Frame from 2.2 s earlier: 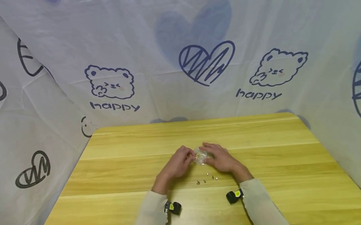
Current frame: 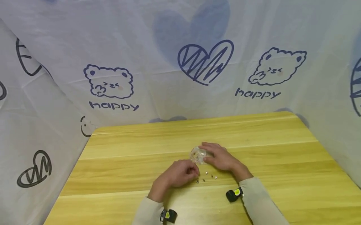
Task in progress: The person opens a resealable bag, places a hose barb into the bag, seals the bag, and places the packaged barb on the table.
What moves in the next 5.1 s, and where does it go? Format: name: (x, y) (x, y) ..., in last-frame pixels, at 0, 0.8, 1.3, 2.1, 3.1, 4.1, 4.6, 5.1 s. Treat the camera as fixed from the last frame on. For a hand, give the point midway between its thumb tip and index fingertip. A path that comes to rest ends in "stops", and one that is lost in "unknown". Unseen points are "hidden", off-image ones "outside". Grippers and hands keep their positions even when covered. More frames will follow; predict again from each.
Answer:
small metal hose barb: (197, 180) (197, 180) (199, 180) (198, 179) (196, 156) hidden hidden hidden
left hand: (196, 171) (196, 175) (197, 177) (197, 173) (194, 153) (192, 152) (197, 164) (200, 172)

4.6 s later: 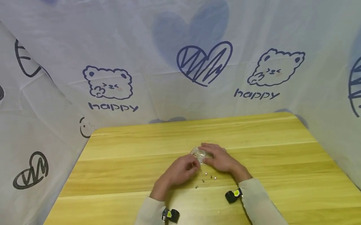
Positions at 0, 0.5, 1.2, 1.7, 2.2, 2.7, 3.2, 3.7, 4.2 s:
small metal hose barb: (203, 181) (203, 181) (204, 181) (203, 182) (197, 165) (194, 157) hidden hidden hidden
left hand: (196, 165) (199, 173) (202, 179) (201, 178) (194, 162) (192, 154) (194, 152) (192, 151) (193, 159)

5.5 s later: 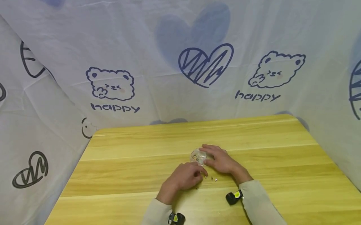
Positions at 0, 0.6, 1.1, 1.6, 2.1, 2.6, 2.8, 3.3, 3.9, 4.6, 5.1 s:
small metal hose barb: (207, 176) (206, 180) (205, 179) (204, 179) (201, 174) (199, 168) (196, 160) (195, 156) hidden hidden hidden
left hand: (202, 173) (203, 176) (201, 174) (202, 176) (201, 175) (196, 165) (192, 157) (192, 153) (193, 152) (194, 170) (197, 183)

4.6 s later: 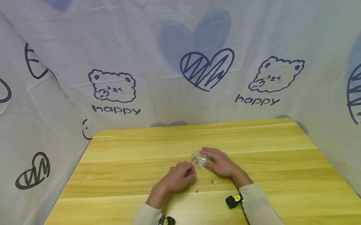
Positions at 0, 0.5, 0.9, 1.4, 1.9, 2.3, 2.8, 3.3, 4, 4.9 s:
small metal hose barb: (197, 191) (197, 190) (198, 189) (199, 191) (199, 191) (200, 190) (197, 179) (195, 169) (196, 161) hidden
left hand: (194, 172) (197, 186) (196, 186) (197, 187) (196, 185) (198, 185) (197, 183) (192, 166) (194, 155) (193, 159)

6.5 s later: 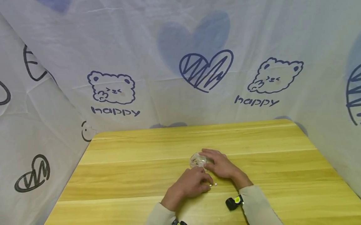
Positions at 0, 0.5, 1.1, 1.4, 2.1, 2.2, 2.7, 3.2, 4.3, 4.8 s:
small metal hose barb: (212, 186) (210, 187) (203, 171) (198, 162) hidden hidden hidden hidden hidden hidden
left hand: (209, 183) (208, 183) (200, 168) (195, 159) (195, 158) (195, 158) (196, 162) (201, 171) (213, 185) (213, 186)

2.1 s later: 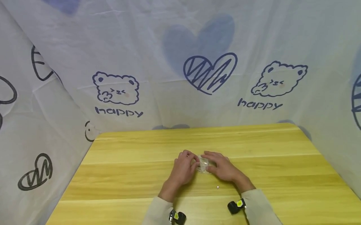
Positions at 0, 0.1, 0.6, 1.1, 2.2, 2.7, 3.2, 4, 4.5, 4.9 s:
small metal hose barb: (218, 187) (218, 187) (218, 187) (218, 187) (218, 189) (218, 192) (216, 192) (202, 164) (200, 161) hidden
left hand: (197, 160) (197, 160) (198, 164) (204, 173) (215, 188) (215, 189) (213, 189) (199, 162) (197, 157) (195, 157)

